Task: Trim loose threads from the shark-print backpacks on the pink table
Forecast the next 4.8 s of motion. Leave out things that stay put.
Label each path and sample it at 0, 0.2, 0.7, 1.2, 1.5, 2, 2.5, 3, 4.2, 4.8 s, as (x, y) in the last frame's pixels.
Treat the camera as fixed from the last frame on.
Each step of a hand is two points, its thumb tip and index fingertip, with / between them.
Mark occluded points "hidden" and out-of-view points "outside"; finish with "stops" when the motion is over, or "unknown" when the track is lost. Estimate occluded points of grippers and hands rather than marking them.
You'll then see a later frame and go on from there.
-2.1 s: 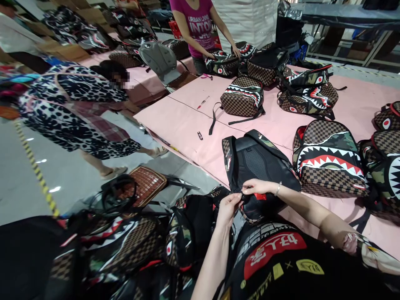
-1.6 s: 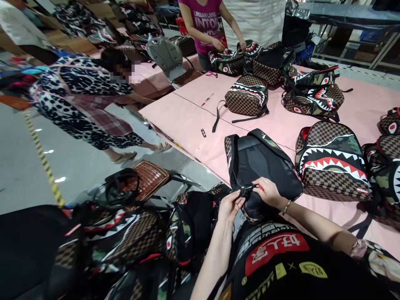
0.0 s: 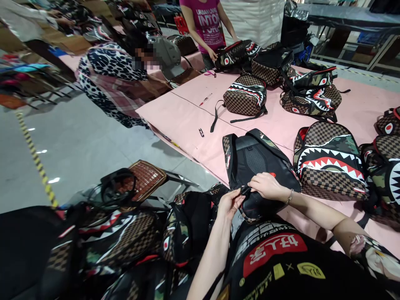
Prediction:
shark-print backpack with black padded back: (261, 168) (261, 168) (261, 168) (260, 168) (255, 172) (254, 174) (250, 173) (245, 173) (243, 170) (242, 170)
red thread snips: (253, 187) (253, 186) (253, 187) (253, 187) (258, 179) (253, 174) (248, 174) (244, 170) (243, 155) (233, 150)
left hand: (240, 191)/(241, 189) (241, 191)/(242, 190) (242, 191)/(242, 189) (241, 191)/(242, 190) (229, 184)/(227, 179) (234, 169)/(234, 165) (234, 172)/(233, 167) (230, 171)/(230, 167) (222, 173)/(224, 163) (219, 172)/(223, 162)
right hand: (251, 191)/(250, 186) (251, 191)/(251, 186) (252, 190)/(252, 187) (252, 191)/(252, 188) (252, 174)/(253, 172) (247, 165)/(248, 166) (241, 170)/(246, 171) (238, 166)/(242, 168) (234, 157)/(238, 156) (228, 156)/(231, 156)

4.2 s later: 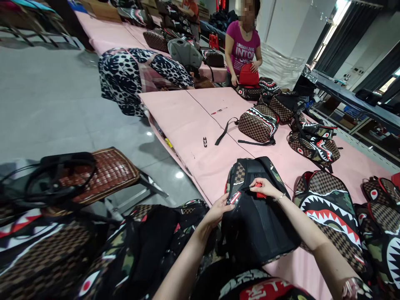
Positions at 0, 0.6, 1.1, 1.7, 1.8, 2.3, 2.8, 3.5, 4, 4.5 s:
red thread snips: (259, 189) (250, 181) (249, 181) (243, 186) (243, 185) (253, 183) (249, 184) (247, 192) (251, 198) (249, 203)
left hand: (236, 206)/(238, 194) (235, 206)/(237, 193) (235, 206)/(238, 194) (238, 206)/(239, 194) (237, 205)/(238, 193) (233, 201)/(236, 192) (234, 203)/(237, 194) (239, 206)/(238, 193) (234, 200)/(232, 202) (234, 202)/(232, 203)
right hand: (251, 191)/(251, 188) (246, 188)/(245, 186) (245, 189)/(243, 187) (239, 198)/(238, 193) (239, 193)/(238, 189) (248, 187)/(246, 183) (245, 189)/(243, 186) (243, 195)/(242, 192) (248, 200)/(247, 196) (247, 204)/(248, 201)

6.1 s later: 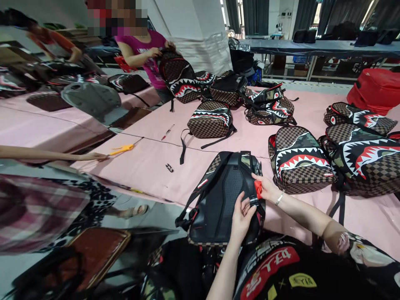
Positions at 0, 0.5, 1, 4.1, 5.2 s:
shark-print backpack with black padded back: (225, 198) (230, 196) (231, 196) (231, 212) (225, 196)
red thread snips: (258, 188) (271, 203) (270, 194) hidden (262, 188)
left hand: (254, 207)/(244, 194) (262, 208)/(257, 202) (251, 205)/(250, 208) (266, 208)/(255, 201) (253, 201)/(255, 199)
right hand: (251, 175)/(249, 182) (261, 198)/(262, 203) (265, 197)/(262, 194) unknown

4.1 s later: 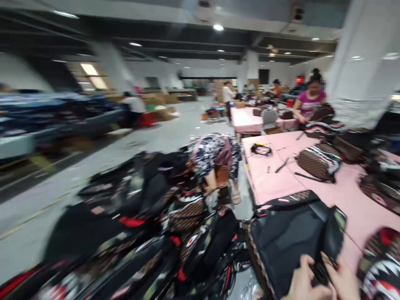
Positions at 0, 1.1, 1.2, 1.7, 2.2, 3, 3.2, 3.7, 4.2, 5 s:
shark-print backpack with black padded back: (294, 246) (301, 228) (301, 228) (302, 229) (303, 229) (301, 229) (301, 232) (307, 232) (301, 234) (310, 230)
red thread snips: hidden (344, 270) (344, 271) (348, 277) (343, 275) (338, 279) (329, 279) (352, 284) (346, 295) (346, 294)
left hand: (334, 297)/(322, 270) (324, 267)/(325, 269) (324, 267)/(325, 269) (329, 273)/(330, 276) (329, 273)/(328, 275) (326, 280)/(322, 274) (331, 298)/(328, 293) (318, 284)/(326, 281) (299, 243)/(302, 247) (329, 283)/(319, 292)

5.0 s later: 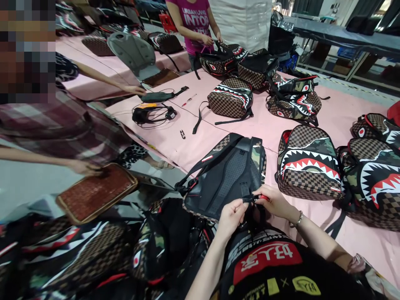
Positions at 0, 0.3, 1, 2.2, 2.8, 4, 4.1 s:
red thread snips: (262, 197) (264, 196) (265, 202) (257, 195) (279, 190) (262, 204) (263, 207)
right hand: (257, 201)/(254, 197) (260, 198)/(257, 196) (252, 195)/(261, 195) (257, 197)/(254, 193) (272, 186)/(271, 182) (258, 204)/(257, 205) (258, 205)/(258, 207)

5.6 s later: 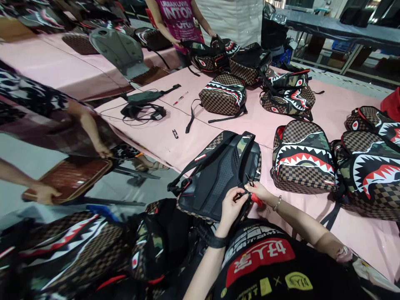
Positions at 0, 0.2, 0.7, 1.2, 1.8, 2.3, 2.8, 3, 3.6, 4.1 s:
red thread snips: (254, 195) (255, 195) (257, 196) (264, 195) (261, 198) (262, 196) (263, 200) (257, 198) (262, 200) (258, 204)
right hand: (244, 187)/(248, 191) (244, 187)/(248, 191) (242, 190)/(250, 194) (259, 183)/(257, 185) (255, 200)/(257, 200) (255, 197)/(256, 201) (255, 191)/(254, 192) (249, 195)/(250, 196) (257, 199)/(257, 196) (254, 207)/(254, 200)

